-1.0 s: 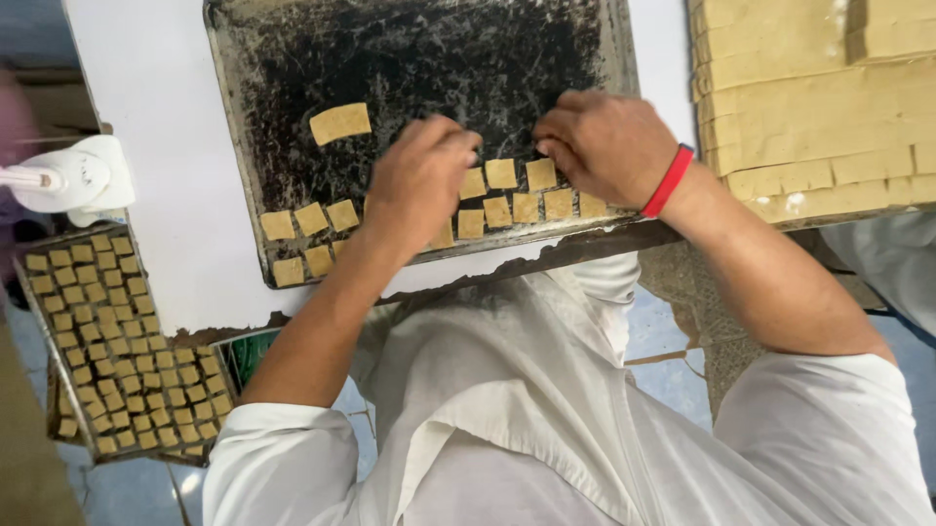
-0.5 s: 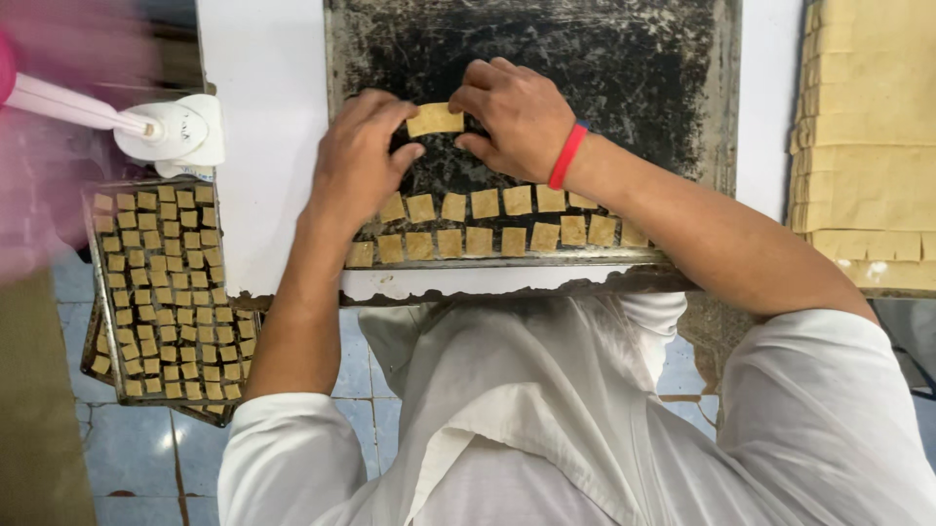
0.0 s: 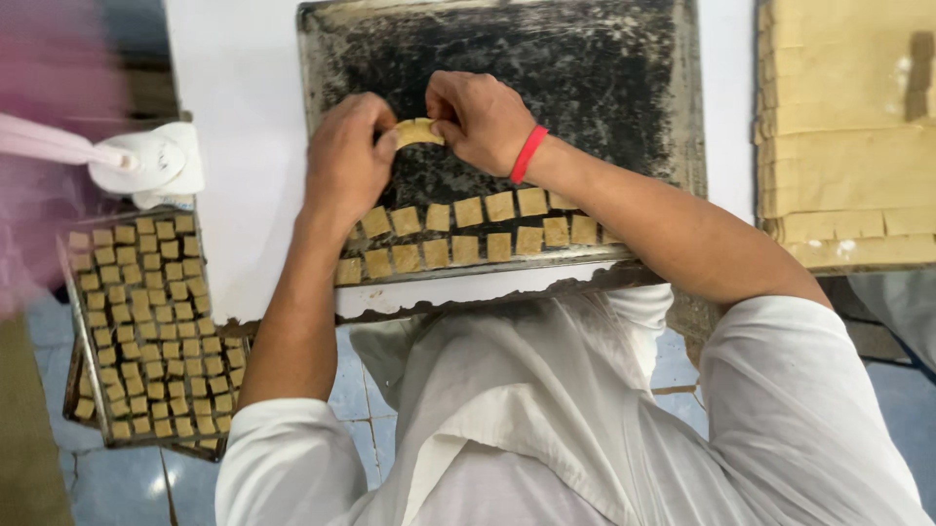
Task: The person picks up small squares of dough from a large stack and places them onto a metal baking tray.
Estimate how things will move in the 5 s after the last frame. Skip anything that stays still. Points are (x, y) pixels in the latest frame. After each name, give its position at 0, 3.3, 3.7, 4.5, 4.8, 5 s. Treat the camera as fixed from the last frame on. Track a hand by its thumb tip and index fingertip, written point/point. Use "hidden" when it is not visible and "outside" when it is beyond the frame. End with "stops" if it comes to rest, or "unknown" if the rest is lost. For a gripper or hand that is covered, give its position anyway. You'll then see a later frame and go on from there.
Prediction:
small stack of dough squares: hidden hidden (547, 42) (471, 58) (462, 83) (459, 80)
dough square: hidden hidden hidden hidden (398, 95) (364, 154)
left hand: (390, 136)/(381, 130) (363, 124)/(360, 124) (310, 117)/(305, 120) (459, 75)/(450, 64) (398, 83)/(397, 87) (362, 133)/(362, 125)

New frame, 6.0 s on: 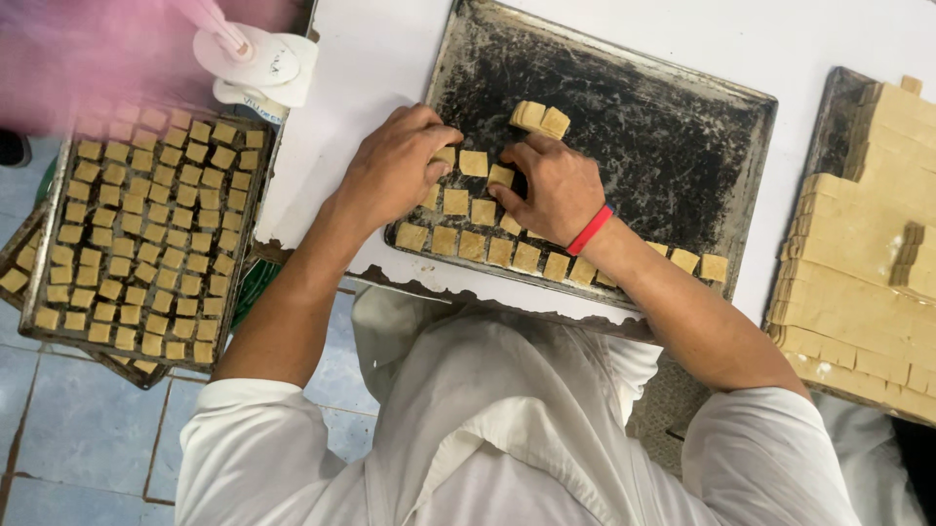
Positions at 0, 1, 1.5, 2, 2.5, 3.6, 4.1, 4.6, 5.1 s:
small stack of dough squares: (540, 120) (535, 130) (537, 119) (537, 119) (537, 119) (528, 134) (520, 113) (538, 124) (571, 123)
dough square: (443, 158) (429, 155) stops
dough square: hidden (557, 124) (560, 158) (559, 166) (558, 195) (568, 204) stops
left hand: (449, 167)/(455, 135) (517, 112)/(509, 118) (524, 168)/(526, 159) (562, 181)/(546, 177) (525, 200)/(531, 175) (501, 121)/(495, 122) (585, 203)/(585, 195) (496, 132)/(500, 109) (519, 87)/(512, 92)
right hand: (499, 189)/(513, 160) (573, 123)/(572, 133) (575, 157)/(571, 164) (571, 171)/(568, 175) (565, 208)/(576, 195) (553, 143)/(559, 147) (622, 223)/(628, 213) (541, 161)/(557, 142) (642, 131)/(638, 139)

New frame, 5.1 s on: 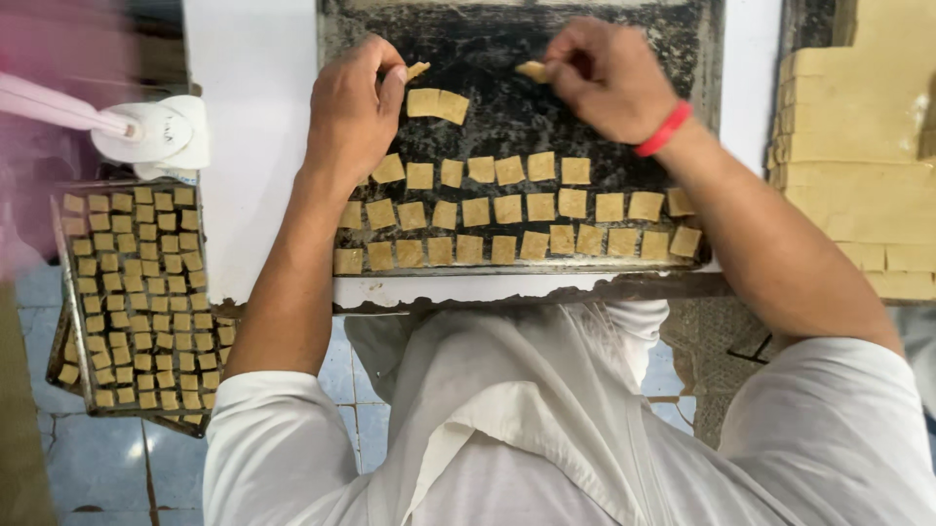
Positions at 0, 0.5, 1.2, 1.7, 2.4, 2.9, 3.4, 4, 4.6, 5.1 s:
small stack of dough squares: hidden hidden hidden hidden hidden (843, 62) (838, 68) (868, 39) (689, 19) (684, 34)
dough square: (417, 70) (581, 167) (590, 170) stops
dough square: (532, 70) (615, 164) (625, 168) (633, 170) stops
dough square: hidden hidden hidden (390, 84) (679, 120) (668, 127) stops
dough square: hidden hidden hidden (658, 111) (666, 166) stops
left hand: (407, 73)/(403, 80) (584, 154)/(576, 151) (408, 112)/(406, 98) (388, 89)/(379, 85) (693, 114)/(687, 105) (573, 115)/(575, 83) (601, 156)/(607, 124) (611, 162)/(619, 132) (640, 64)/(644, 27) (655, 35)/(643, 38)
right hand: (556, 70)/(556, 80) (636, 145)/(635, 141) (444, 116)/(454, 102) (668, 108)/(672, 104) (928, 119)/(930, 108) (890, 53)/(878, 28) (860, 68)/(861, 55) (867, 45)/(882, 25) (700, 35)/outside (737, 14)/(737, 21)

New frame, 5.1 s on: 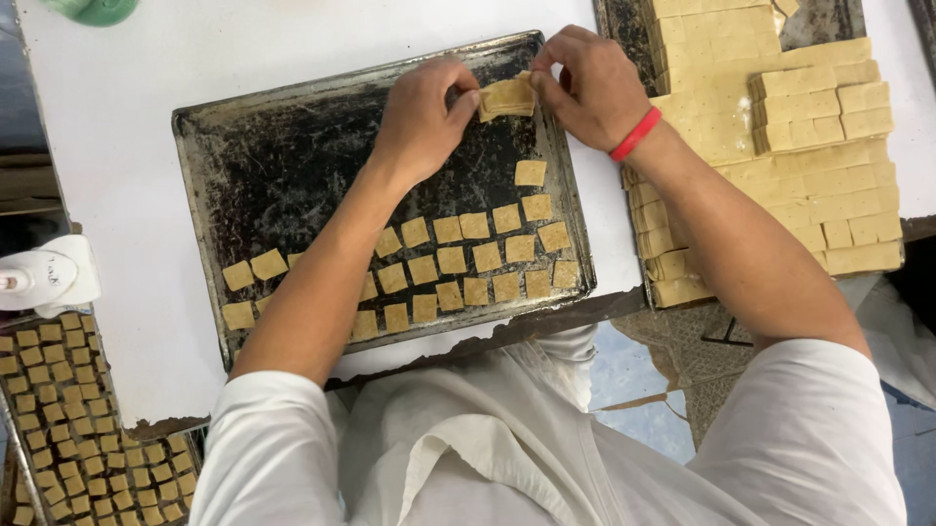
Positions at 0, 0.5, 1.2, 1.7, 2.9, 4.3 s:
small stack of dough squares: (506, 98) (503, 87) (501, 101) (500, 101) (503, 103) (470, 134)
left hand: (482, 104)/(474, 108) (461, 165)/(455, 161) (488, 103)/(480, 104) (485, 99)/(476, 98) (497, 125)/(488, 102) (399, 215)/(389, 193)
right hand: (537, 77)/(540, 82) (508, 142)/(514, 136) (518, 94)/(525, 84) (518, 98)/(528, 95) (525, 113)/(527, 95) (435, 214)/(430, 191)

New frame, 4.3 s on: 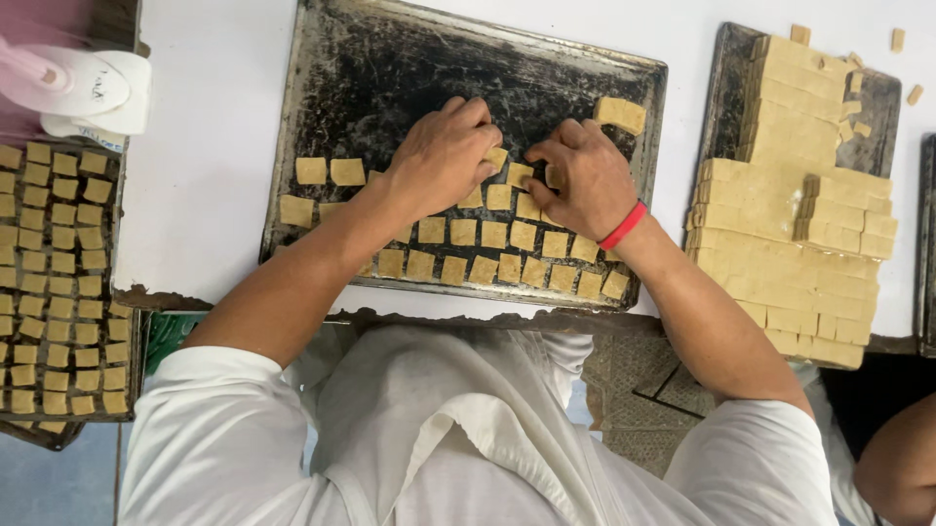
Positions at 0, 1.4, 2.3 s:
dough square: hidden (472, 106) (394, 144)
dough square: hidden (565, 115) (456, 152)
left hand: (490, 170)/(487, 144) (469, 98)/(461, 98) (398, 155)/(396, 119)
right hand: (531, 184)/(537, 159) (586, 113)/(581, 119) (464, 154)/(472, 125)

